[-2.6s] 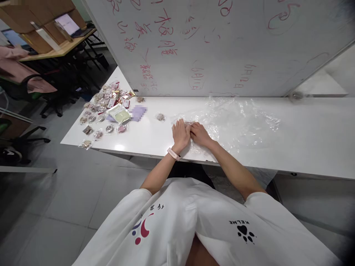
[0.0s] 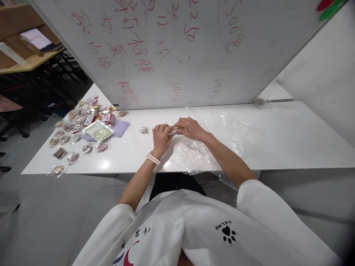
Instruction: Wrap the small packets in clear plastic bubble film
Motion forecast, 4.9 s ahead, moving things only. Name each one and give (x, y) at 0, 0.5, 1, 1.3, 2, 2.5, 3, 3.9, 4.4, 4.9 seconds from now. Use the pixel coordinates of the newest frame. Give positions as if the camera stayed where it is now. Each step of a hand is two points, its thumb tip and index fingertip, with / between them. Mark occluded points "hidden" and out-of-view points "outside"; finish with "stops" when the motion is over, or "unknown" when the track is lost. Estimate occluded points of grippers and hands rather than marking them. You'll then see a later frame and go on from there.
gold and brown packet bundle: (176, 130) (301, 94) (261, 96) (268, 93) (261, 100) (261, 100) (261, 100) (261, 100) (261, 100) hidden
clear plastic film sheet: hidden (203, 141) (203, 141) (203, 141) (206, 148) (207, 146) (202, 145) (166, 145) stops
left hand: (173, 133)/(174, 128) (163, 153)/(161, 146) (163, 153)/(164, 147) (163, 153)/(163, 148) (188, 145)/(190, 135) (187, 143)/(193, 130) (187, 146)/(181, 137) (119, 122)/(116, 122) unknown
right hand: (177, 130)/(173, 129) (296, 100)/(286, 101) (265, 95)/(263, 92) (262, 105)/(261, 100) (213, 158)/(217, 143) (208, 163)/(213, 145) (207, 163)/(213, 146) (172, 149)/(171, 140) stops

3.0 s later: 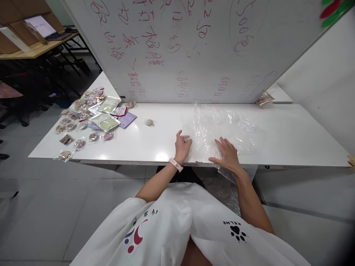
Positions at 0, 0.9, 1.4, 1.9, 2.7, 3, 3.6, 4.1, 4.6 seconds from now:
red and white packet: (119, 112) (119, 112) (119, 112) (119, 112) (128, 112) (144, 119) (182, 136) stops
clear plastic film sheet: (205, 139) (171, 137) (171, 137) (171, 137) (171, 137) (171, 137) (171, 137) (178, 141) (182, 139)
left hand: (191, 139)/(185, 130) (126, 113)/(123, 112) unknown
right hand: (209, 156)/(215, 140) (176, 141)/(175, 134) (176, 141)/(176, 133) (176, 141)/(176, 134) (176, 141)/(176, 134) (176, 141)/(176, 133) (195, 127)/(190, 122) (203, 155)/(196, 150) (205, 140)/(201, 142)

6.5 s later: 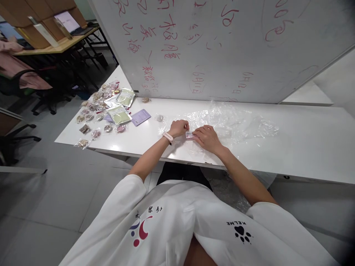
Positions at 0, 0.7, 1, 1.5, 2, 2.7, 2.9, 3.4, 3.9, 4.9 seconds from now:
red and white packet: (190, 135) (192, 127) (193, 125) (190, 121) (189, 124) (188, 126) (188, 126) (187, 125) (187, 126) (190, 126)
clear plastic film sheet: (191, 132) (192, 127) (193, 125) (190, 122) (181, 125) (180, 127) (182, 127) (178, 127) (185, 126) (201, 125)
left hand: (184, 130)/(188, 131) (193, 127)/(187, 128) (191, 123)/(184, 125) (191, 120)/(185, 119) (162, 121)/(159, 124) (171, 122)/(168, 122) (176, 128)/(171, 128) (160, 126)/(157, 131) (176, 122)/(178, 122) (192, 128)/(196, 128)
right hand: (194, 136)/(192, 134) (192, 126)/(191, 128) (193, 120)/(200, 121) (195, 123)/(192, 119) (192, 127)/(190, 119) (193, 127)/(189, 120) (193, 127)/(189, 120) (193, 127)/(189, 121) (193, 127)/(189, 121) (212, 121)/(221, 122)

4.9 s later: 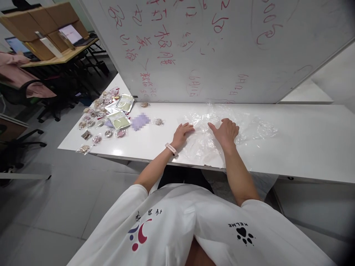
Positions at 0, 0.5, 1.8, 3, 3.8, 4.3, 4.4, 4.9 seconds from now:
red and white packet: (189, 129) (189, 129) (188, 131) (185, 118) hidden hidden hidden (286, 102)
clear plastic film sheet: (199, 128) (200, 128) (188, 131) (185, 118) hidden hidden hidden (286, 102)
left hand: (190, 131)/(195, 131) (192, 130)/(194, 130) (184, 134)/(188, 127) (186, 123)/(183, 120) (170, 145)/(168, 139) (170, 143)/(169, 137) (170, 143)/(169, 137) (176, 141)/(174, 136)
right hand: (210, 123)/(219, 125) (211, 125)/(217, 127) (187, 134)/(181, 130) (185, 115)/(190, 118) unknown

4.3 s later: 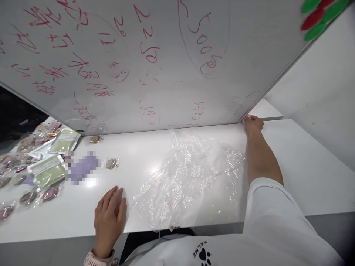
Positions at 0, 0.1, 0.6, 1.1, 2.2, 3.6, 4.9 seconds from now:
purple packets: (83, 167) (83, 167) (83, 167) (83, 167) (83, 167) hidden (92, 163)
clear plastic film sheet: (189, 177) (189, 177) (189, 177) (209, 174) hidden hidden (139, 198)
left hand: (123, 200)/(122, 189) (123, 200)/(122, 189) (128, 199)/(128, 188) (109, 196)/(110, 201) (94, 230)/(78, 173) unknown

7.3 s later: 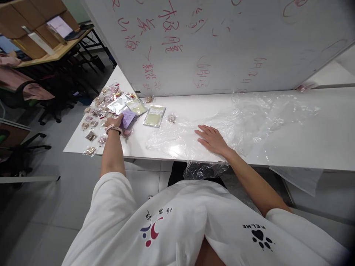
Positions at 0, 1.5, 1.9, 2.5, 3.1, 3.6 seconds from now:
purple packets: (128, 117) (200, 142) (206, 142) stops
clear plastic film sheet: (191, 139) (191, 139) (191, 139) (194, 143) (200, 139) (198, 139)
left hand: (125, 115)/(116, 119) (201, 137)/(198, 127) (198, 133)/(194, 137) (180, 175)/(179, 172) (204, 145)/(204, 138) (205, 149)/(201, 139)
right hand: (199, 139)/(195, 132) (214, 126)/(206, 130) (219, 135)/(214, 141) (226, 174)/(218, 174) (212, 143)/(208, 136) (214, 152)/(208, 138)

